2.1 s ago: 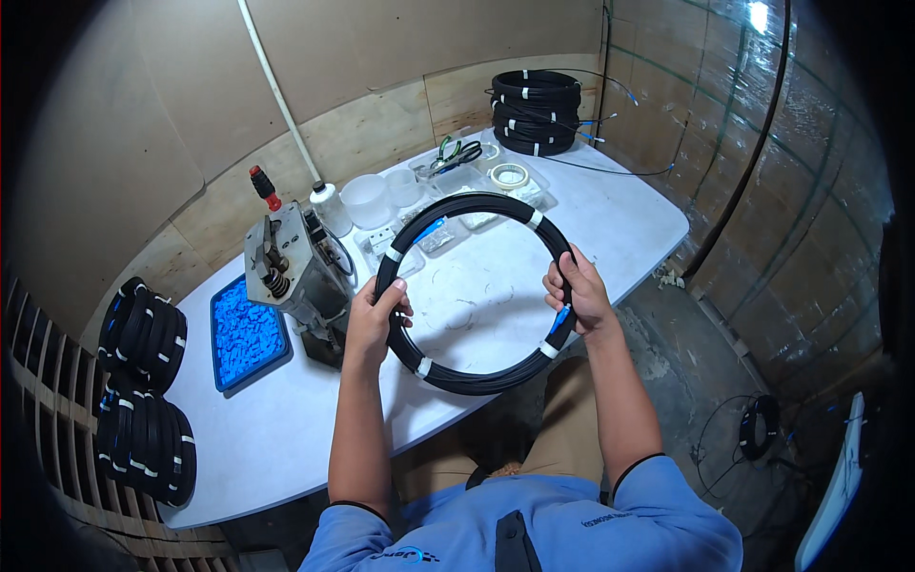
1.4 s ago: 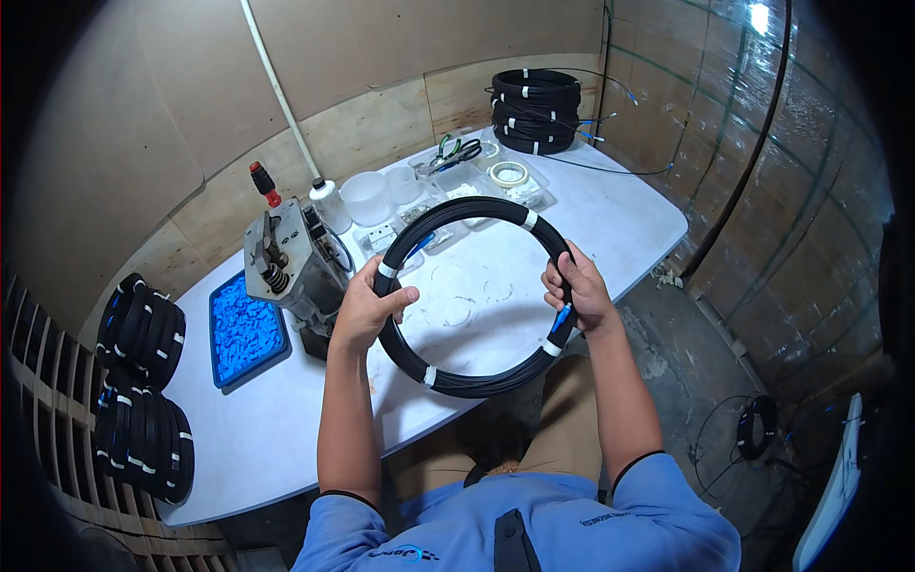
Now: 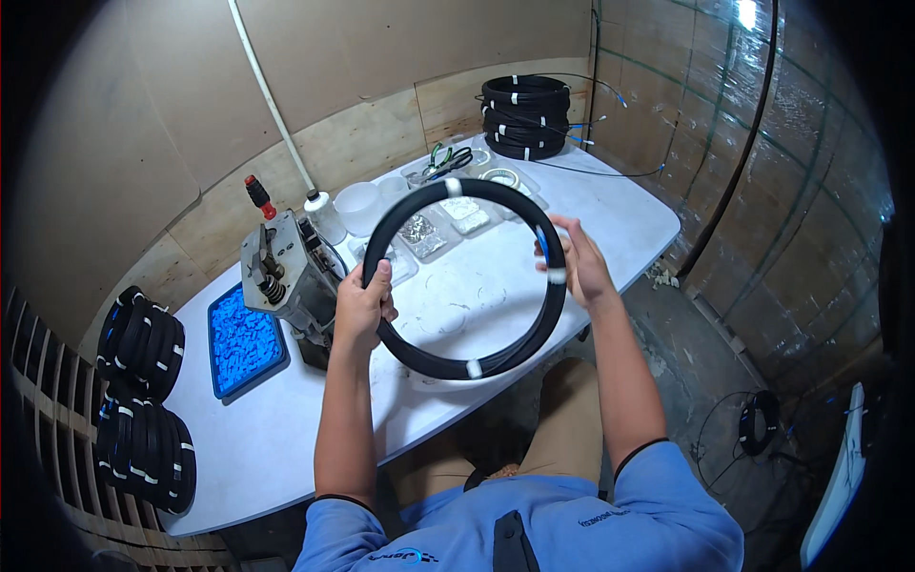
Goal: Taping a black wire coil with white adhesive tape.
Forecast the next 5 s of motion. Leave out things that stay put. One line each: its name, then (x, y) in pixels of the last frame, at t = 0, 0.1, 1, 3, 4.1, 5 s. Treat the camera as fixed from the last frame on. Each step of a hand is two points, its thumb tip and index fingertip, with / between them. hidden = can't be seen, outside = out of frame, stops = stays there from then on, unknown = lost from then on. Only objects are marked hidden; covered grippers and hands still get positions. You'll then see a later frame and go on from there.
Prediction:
left hand: (387, 260)/(386, 280) (374, 264)/(377, 286) (388, 273)/(389, 281) (413, 314)/(400, 295) (395, 276)/(396, 265) (372, 278)/(385, 287)
right hand: (568, 223)/(541, 222) (559, 243)/(537, 240) (537, 259)/(531, 247) (552, 266)/(548, 251) (551, 265)/(541, 251) (537, 260)/(531, 252)

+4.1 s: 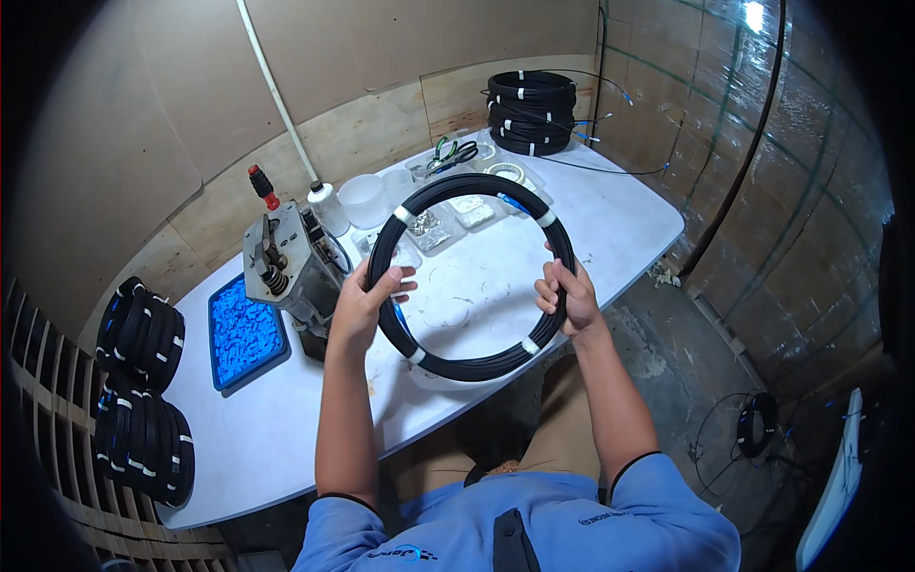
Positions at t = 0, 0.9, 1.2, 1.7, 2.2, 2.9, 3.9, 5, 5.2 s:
black wire coil with white tape bands: (470, 277) (463, 264) (461, 270) (461, 273) (462, 278) (464, 285) (454, 267) (462, 280) (468, 280)
left hand: (400, 268)/(400, 257) (376, 269)/(389, 278) (374, 264)/(388, 272) (383, 266)/(383, 278) (389, 267)/(385, 285) (388, 275)/(391, 294) (387, 280)/(378, 282) (383, 284)/(388, 285) (399, 296)/(390, 284)
right hand: (556, 259)/(546, 246) (542, 254)/(535, 246) (538, 251)/(537, 249) (535, 254)/(532, 245) (535, 255)/(535, 255) (541, 254)/(539, 266) (567, 236)/(539, 246) (546, 254)/(544, 257) (543, 257)/(542, 250)

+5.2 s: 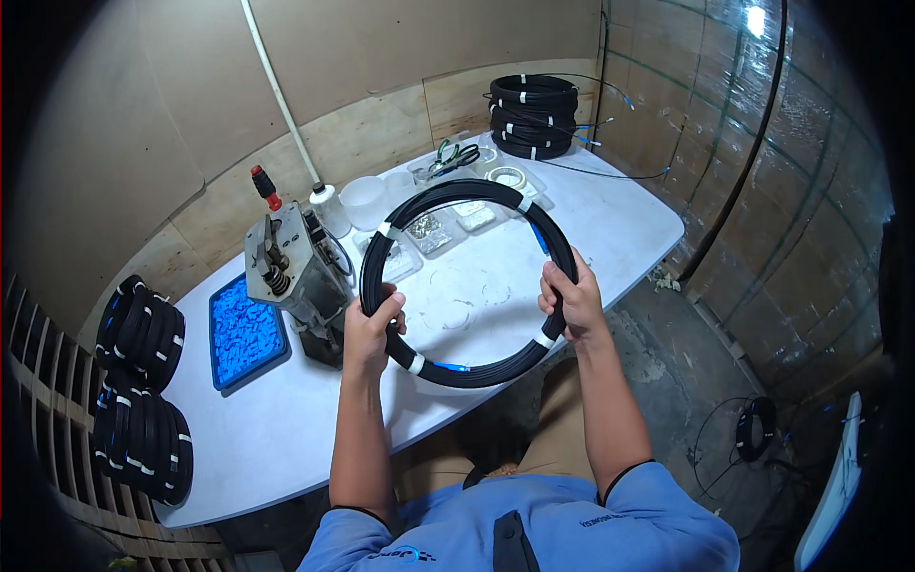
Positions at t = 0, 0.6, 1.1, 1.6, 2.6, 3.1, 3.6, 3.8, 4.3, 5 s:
black wire coil with white tape bands: (469, 283) (472, 296) (487, 315) (470, 301) (460, 289) (467, 294) (474, 291) (461, 274) (465, 282) (470, 290)
left hand: (400, 298)/(392, 287) (405, 301)/(393, 281) (433, 306)/(419, 296) (404, 290)/(393, 289) (389, 286)/(384, 293) (401, 293)/(389, 291) (405, 290)/(393, 290) (384, 277)/(377, 286) (389, 283)/(391, 294) (333, 266)/(382, 270)
right hand: (544, 261)/(543, 254) (552, 265)/(541, 249) (526, 257)/(508, 231) (554, 273)/(544, 269) (535, 264)/(534, 247) (539, 261)/(531, 238) (557, 240)/(535, 211) (562, 259)/(538, 246) (547, 253)/(539, 256) (585, 247)/(546, 235)

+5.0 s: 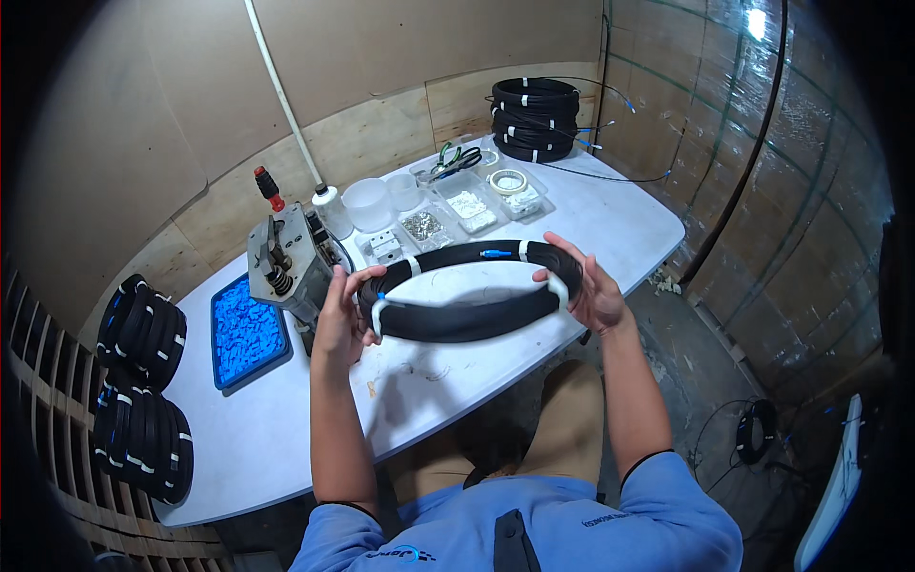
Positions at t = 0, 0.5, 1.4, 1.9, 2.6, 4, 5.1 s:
black wire coil with white tape bands: (470, 292) (480, 271) (466, 294) (469, 293) (483, 303) (468, 298) (490, 294)
left hand: (335, 267)/(383, 271) (392, 286)/(392, 305) (384, 283)/(390, 298) (389, 286)/(392, 299) (429, 296)/(417, 291) (400, 288)/(395, 302) (421, 303)/(413, 295)
right hand: (585, 248)/(546, 237) (568, 244)/(556, 252) (562, 261)/(543, 275) (557, 263)/(548, 272) (552, 249)/(531, 239) (558, 266)/(549, 280) (522, 246)/(505, 204)

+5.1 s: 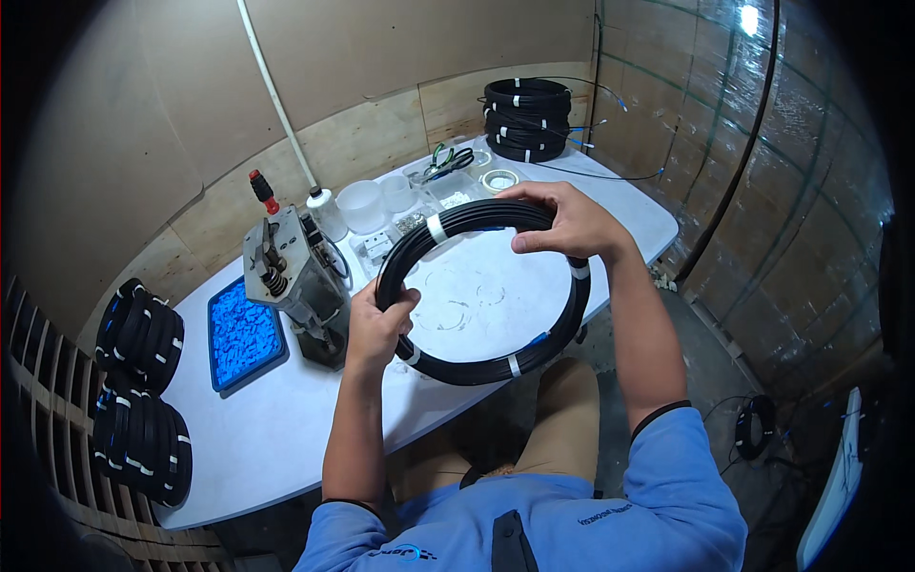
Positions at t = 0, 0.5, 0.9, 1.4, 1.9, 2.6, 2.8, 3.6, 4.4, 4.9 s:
black wire coil with white tape bands: (483, 292) (453, 274) (456, 277) (458, 288) (465, 286) (483, 287) (467, 275) (457, 274) (462, 275) (464, 280)
left hand: (416, 302)/(408, 293) (379, 287)/(376, 297) (384, 286)/(380, 302) (386, 284)/(386, 302) (386, 294)/(389, 312) (416, 290)/(407, 286) (390, 288)/(388, 289) (374, 280)/(377, 296) (381, 284)/(381, 298) (390, 284)/(388, 296)
right hand: (514, 244)/(498, 202) (554, 254)/(533, 248) (556, 246)/(538, 252) (554, 259)/(536, 263) (544, 265)/(537, 259) (527, 244)/(510, 207) (539, 228)/(521, 194) (544, 252)/(532, 259) (539, 267)/(539, 261) (545, 265)/(542, 267)

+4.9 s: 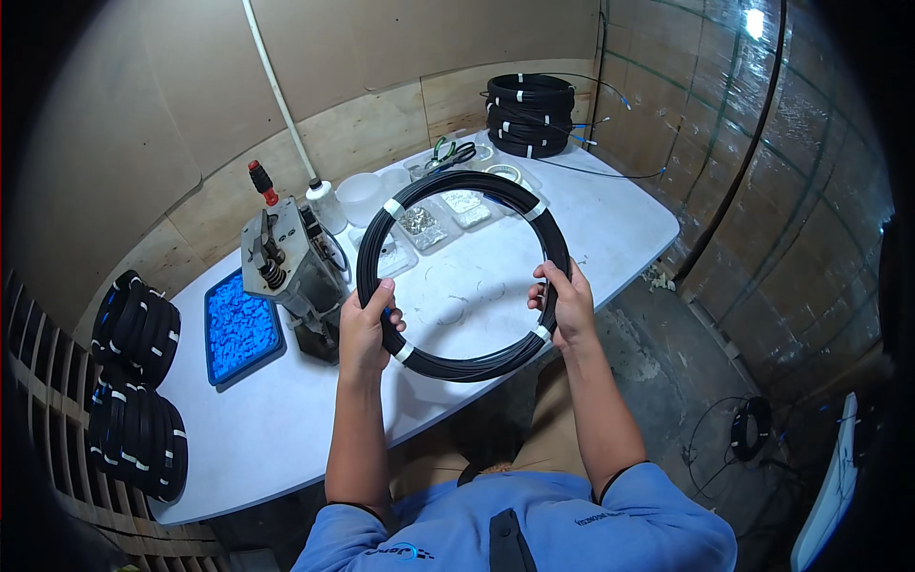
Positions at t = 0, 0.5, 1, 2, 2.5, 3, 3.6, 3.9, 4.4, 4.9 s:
left hand: (389, 279)/(387, 291) (399, 286)/(389, 283) (407, 287)/(394, 287) (399, 276)/(395, 286) (399, 282)/(397, 286) (397, 286)/(395, 286) (395, 288)/(391, 283) (395, 291)/(392, 298) (401, 292)/(398, 284) (384, 261)/(377, 230)
right hand: (546, 261)/(543, 263) (547, 257)/(548, 249) (504, 241)/(492, 188) (549, 261)/(547, 266) unknown

